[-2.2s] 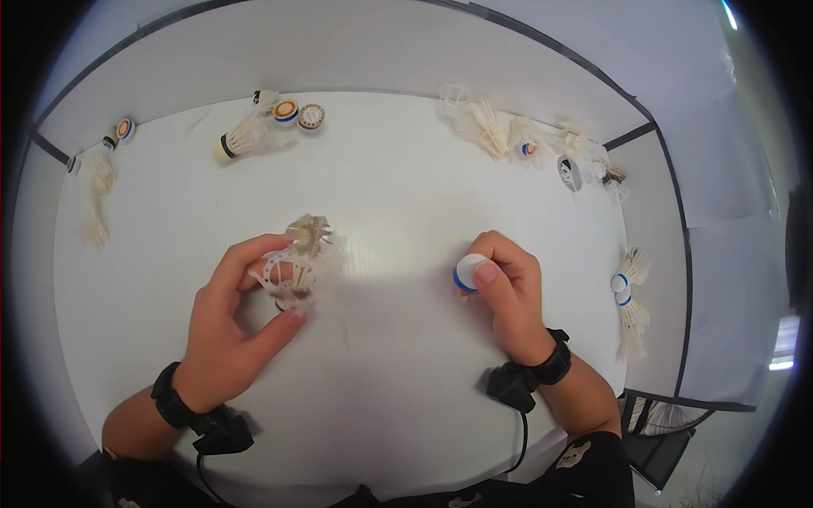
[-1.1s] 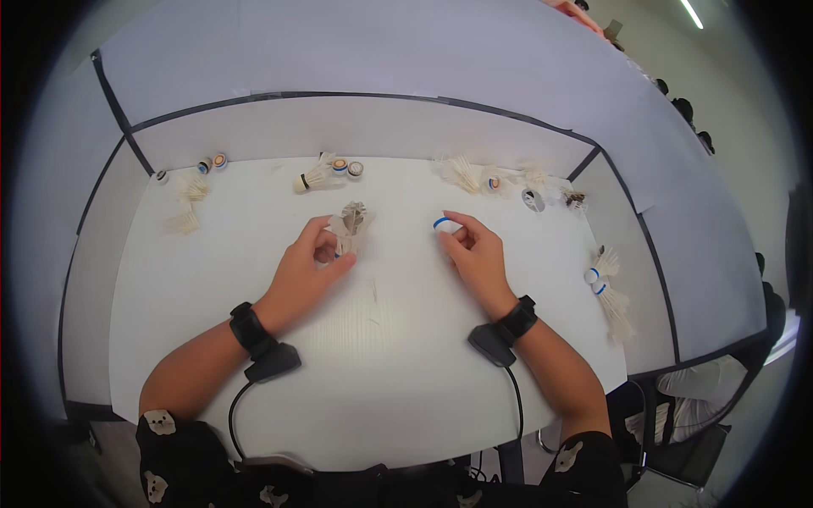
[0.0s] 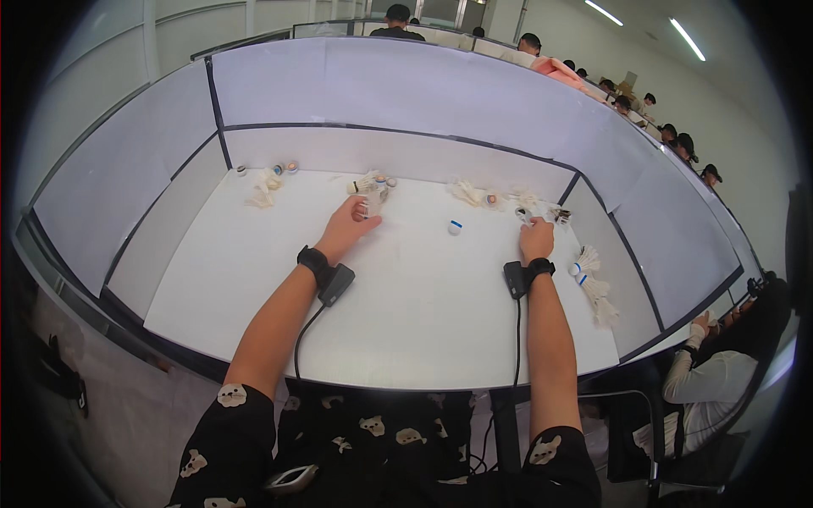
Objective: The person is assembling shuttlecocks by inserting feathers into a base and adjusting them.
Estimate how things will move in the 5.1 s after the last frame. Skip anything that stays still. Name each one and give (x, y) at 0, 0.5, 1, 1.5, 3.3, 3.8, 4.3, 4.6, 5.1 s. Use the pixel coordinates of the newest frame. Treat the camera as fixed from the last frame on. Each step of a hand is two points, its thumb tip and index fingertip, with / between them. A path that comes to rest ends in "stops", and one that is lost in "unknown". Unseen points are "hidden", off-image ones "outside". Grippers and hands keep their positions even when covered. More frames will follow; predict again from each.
single white feather: hidden hidden hidden hidden (519, 225) (514, 220) (510, 224) (508, 226) (498, 228)
right hand: (525, 223)/(529, 220) (526, 218)/(527, 219) (523, 219)/(524, 221) (520, 222)/(524, 224) (518, 221)/(517, 219) (520, 224)/(520, 216) (518, 219)/(514, 219) (515, 219)/(514, 219) (507, 223)/(511, 224)

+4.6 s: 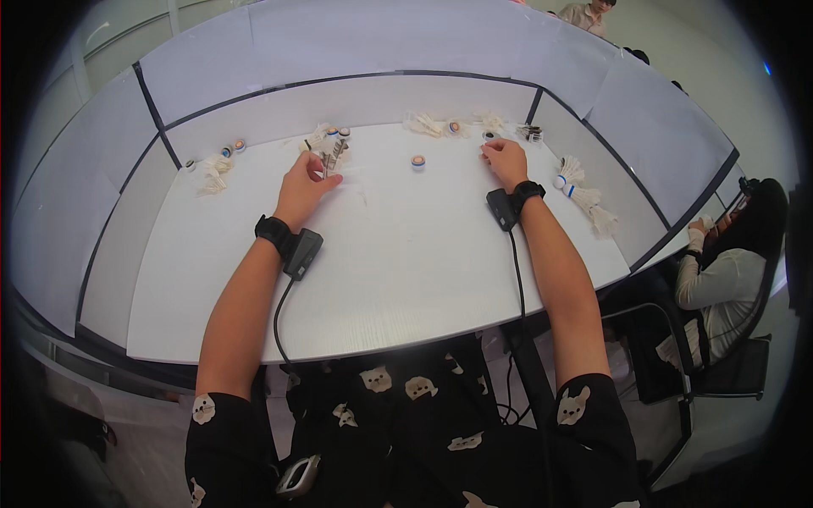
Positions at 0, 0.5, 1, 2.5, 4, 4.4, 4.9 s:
partly assembled shuttlecock with white and gray feathers: (330, 159) (333, 153) (329, 162) (339, 155) (369, 172) (372, 176) (376, 182)
single white feather: (479, 152) (469, 156) (477, 153) (434, 162) (458, 154) stops
left hand: (339, 176)/(320, 168) (340, 176)/(325, 159) (337, 178)/(332, 157) (341, 154)/(328, 153) (366, 188)/(359, 157) (365, 190)/(365, 160) (367, 195)/(371, 165)
right hand: (484, 146)/(483, 146) (477, 150)/(482, 151) (479, 144)/(481, 150) (430, 145)/(434, 149) (393, 165)/(396, 153) (384, 178)/(387, 180) (385, 176)/(388, 182)

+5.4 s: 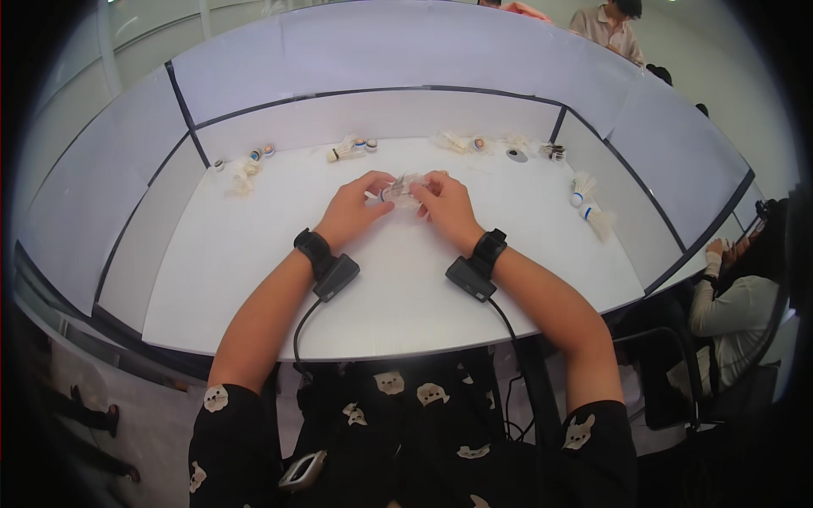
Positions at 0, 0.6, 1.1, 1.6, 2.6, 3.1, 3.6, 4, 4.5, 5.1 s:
right hand: (413, 183)/(415, 188) (423, 176)/(423, 178) (421, 175)/(420, 182) (414, 184)/(417, 188) (413, 189)/(411, 194) (416, 178)/(410, 195) (406, 202)/(406, 199) stops

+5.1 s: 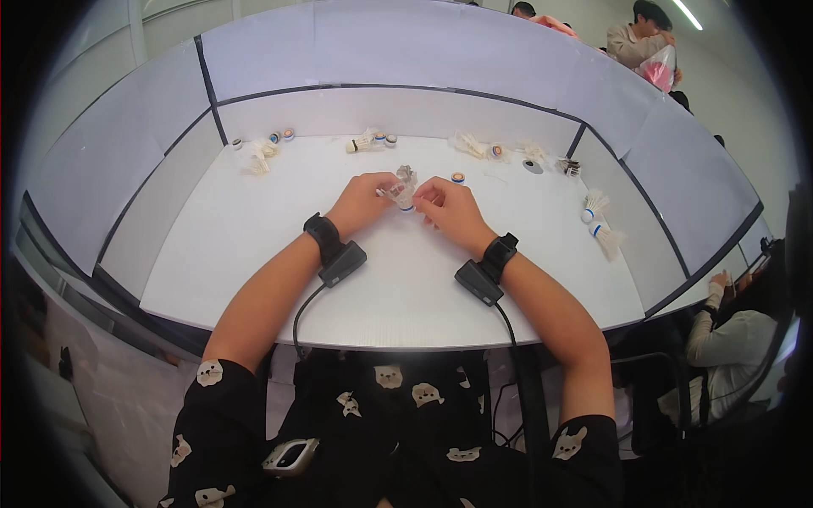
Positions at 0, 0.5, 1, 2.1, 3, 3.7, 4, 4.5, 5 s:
partly assembled shuttlecock with white and gray feathers: (403, 189) (404, 193) (407, 192) (421, 187) (409, 184) (410, 184) (411, 185) (401, 177) (404, 175)
left hand: (393, 199)/(401, 185) (389, 199)/(402, 188) (392, 200)/(403, 187) (409, 209)/(406, 195) (412, 210)/(404, 189) (411, 210)/(402, 191) (410, 210)/(403, 190) (410, 202)/(389, 184) (401, 195)/(391, 170)
right hand: (416, 199)/(416, 197) (416, 203)/(418, 201) (419, 200)/(422, 196) (428, 199)/(432, 201) (429, 200)/(431, 200) (435, 204)/(438, 207) (436, 203)/(439, 206) (437, 203)/(431, 198) (431, 202)/(433, 195)

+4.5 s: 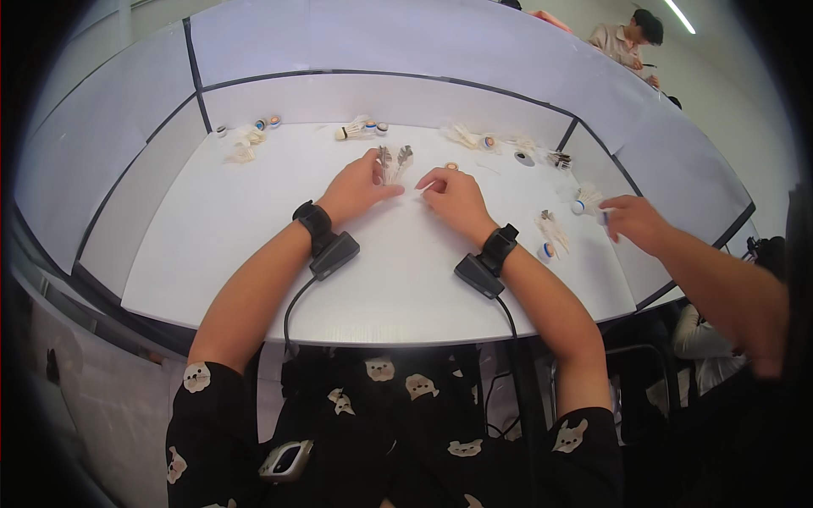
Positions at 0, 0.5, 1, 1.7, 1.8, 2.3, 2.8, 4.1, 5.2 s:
partly assembled shuttlecock with white and gray feathers: (393, 165) (395, 163) (397, 166) (402, 167) (400, 166) (397, 164) (382, 150) (382, 162) (384, 175)
single white feather: (423, 189) (418, 184) (490, 171) hidden hidden hidden hidden hidden hidden
bunch of loose white and gray-tipped feathers: (553, 230) (553, 230) (551, 228) (549, 226) (541, 220) (485, 200) (383, 201) (400, 219) (413, 221)
left hand: (402, 191)/(380, 172) (393, 184)/(382, 158) (393, 188)/(383, 165) (394, 188)/(387, 165) (392, 189)/(384, 167) (391, 185)/(382, 162) (384, 170)/(370, 152) (393, 183)/(371, 166) (395, 196)/(390, 175)
right hand: (429, 193)/(423, 187) (423, 191)/(425, 184) (495, 179)/(505, 170) (555, 243)/(553, 207) (549, 236)/(542, 207) (500, 207)/(490, 192) (408, 208)/(383, 192) (428, 218)/(426, 201) (453, 180)/(445, 154)

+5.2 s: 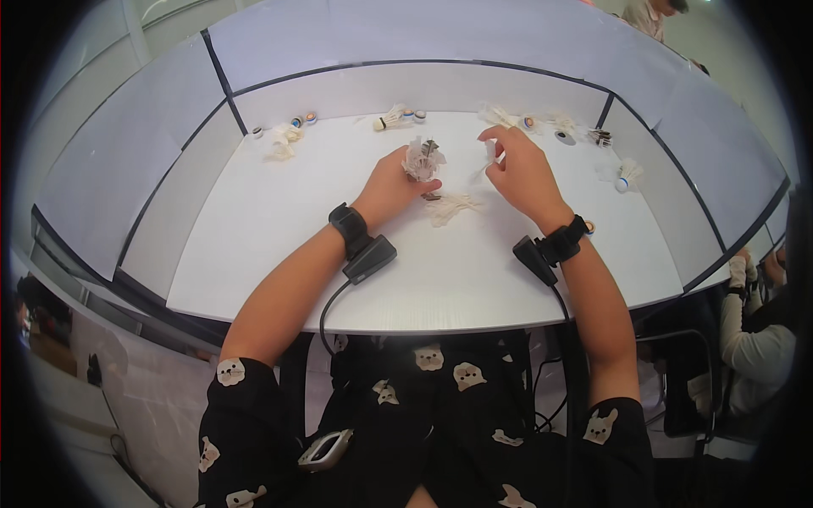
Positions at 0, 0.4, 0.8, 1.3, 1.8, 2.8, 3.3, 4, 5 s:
partly assembled shuttlecock with white and gray feathers: (423, 160) (422, 163) (428, 166) (434, 171) (434, 172) (437, 172) (439, 171) (439, 171) (444, 177)
single white feather: (490, 152) (465, 152) (466, 155) (465, 150) (461, 156) (455, 160) (453, 162) (453, 162) (457, 169)
right hand: (493, 160)/(482, 135) (464, 162)/(460, 135) (470, 153)/(466, 136) (475, 148)/(473, 141) (473, 147)/(471, 140) (467, 160)/(463, 156) (467, 159)/(461, 152) (464, 161)/(460, 157) (466, 168)/(470, 166)

